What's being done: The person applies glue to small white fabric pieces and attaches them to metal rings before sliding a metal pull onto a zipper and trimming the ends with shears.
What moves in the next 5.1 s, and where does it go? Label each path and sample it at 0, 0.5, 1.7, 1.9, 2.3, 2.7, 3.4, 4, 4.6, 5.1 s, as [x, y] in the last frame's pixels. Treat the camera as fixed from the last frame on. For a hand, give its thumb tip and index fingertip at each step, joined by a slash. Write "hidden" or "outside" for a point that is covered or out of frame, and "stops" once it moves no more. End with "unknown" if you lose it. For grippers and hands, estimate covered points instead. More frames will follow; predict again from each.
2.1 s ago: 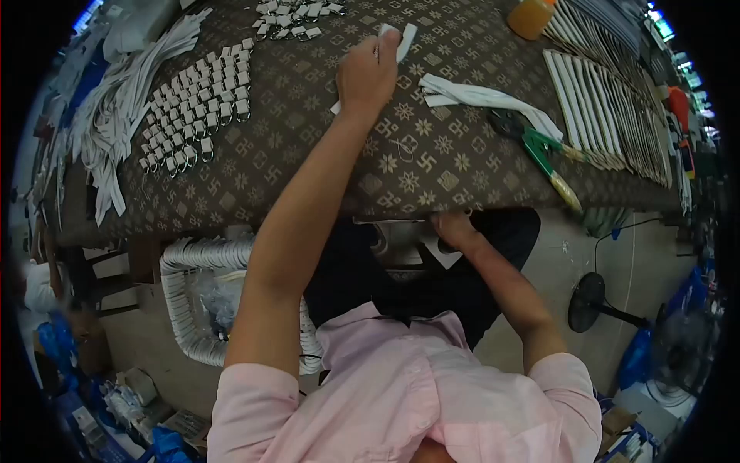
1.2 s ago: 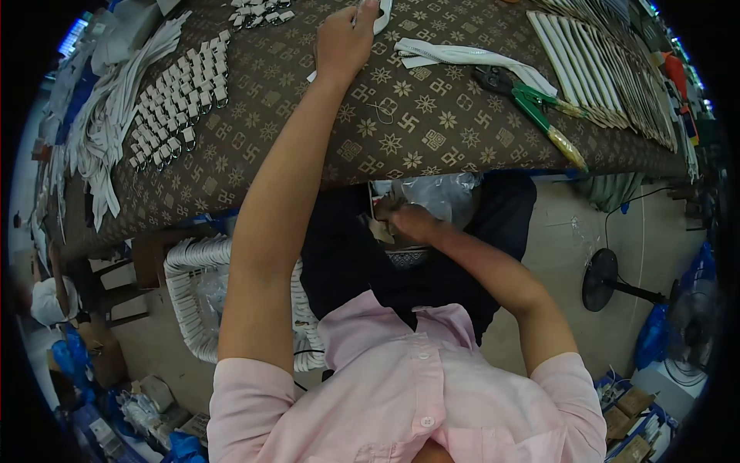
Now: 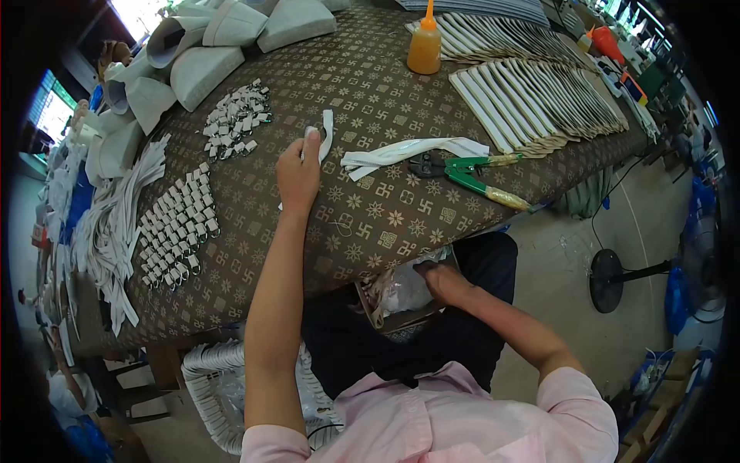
white zipper strip: [325, 141] [312, 180] [398, 321] [406, 319] [409, 320] [410, 318] [411, 318] [404, 319] [423, 318] [429, 316]
green-handled shears: [462, 172] [461, 172] [449, 313] [448, 314] [445, 313] [445, 312] [444, 313] [443, 311] [491, 258] [501, 254]
clear plastic bag: [406, 288] [425, 281] stops
left hand: [314, 132]/[311, 158] [301, 154]/[315, 167] [397, 295]/[403, 293] [405, 291]/[411, 290] [404, 288]/[410, 288] [403, 287]/[409, 288] [405, 286]/[412, 287] [395, 288]/[402, 289] [386, 309]/[404, 301] [404, 306]/[419, 308]
right hand: [424, 281]/[417, 269] [480, 212]/[500, 152] [461, 344]/[467, 307] [458, 345]/[467, 308] [455, 348]/[463, 312] [459, 346]/[463, 311] [458, 346]/[458, 320] [456, 344]/[462, 314] [451, 295]/[454, 277] [455, 293]/[464, 274]

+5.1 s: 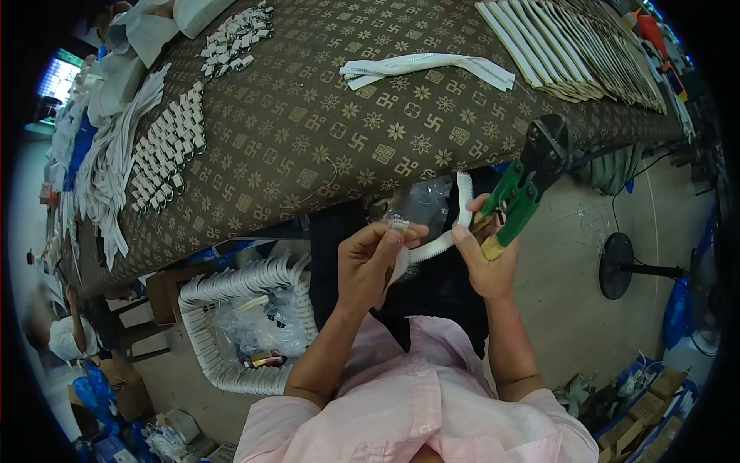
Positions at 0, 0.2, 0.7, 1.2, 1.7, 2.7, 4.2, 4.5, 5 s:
white zipper strip: [423, 251] [420, 258] [405, 245] [382, 212] [386, 250] [406, 225] [389, 246] [388, 245] [387, 238]
green-handled shears: [519, 191] [500, 204] [486, 212] [493, 205] [483, 224] [494, 175] [458, 248] [454, 250] [452, 256]
left hand: [394, 234]/[412, 239] [389, 217]/[411, 224] [390, 211]/[415, 213] [310, 177]/[341, 166] [365, 165]/[384, 154] [419, 226]/[410, 182] [399, 211]/[404, 218] stops
right hand: [459, 227]/[473, 206] [442, 240]/[456, 213] [429, 253]/[455, 218] [439, 246]/[449, 230] [445, 271]/[452, 240] [446, 241]/[450, 205] [466, 292]/[476, 245] [469, 295]/[475, 246] [471, 300]/[472, 254]

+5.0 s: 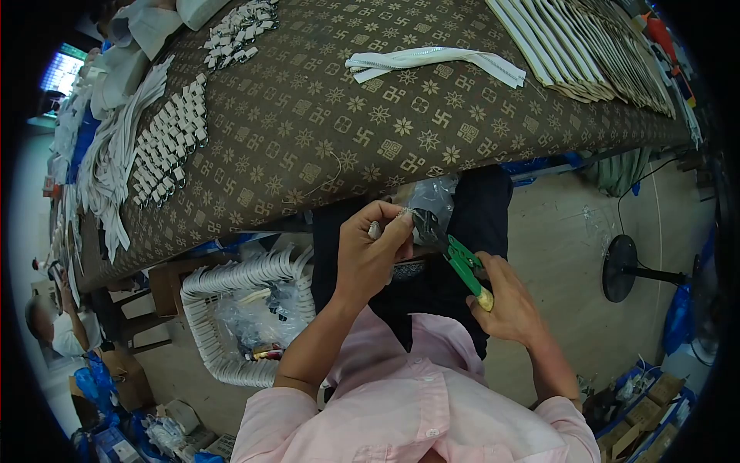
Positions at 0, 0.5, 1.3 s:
green-handled shears: [457, 256] [458, 257] [473, 238]
right hand: [475, 302]/[478, 255] [482, 296]/[480, 260] [494, 282]/[503, 243]

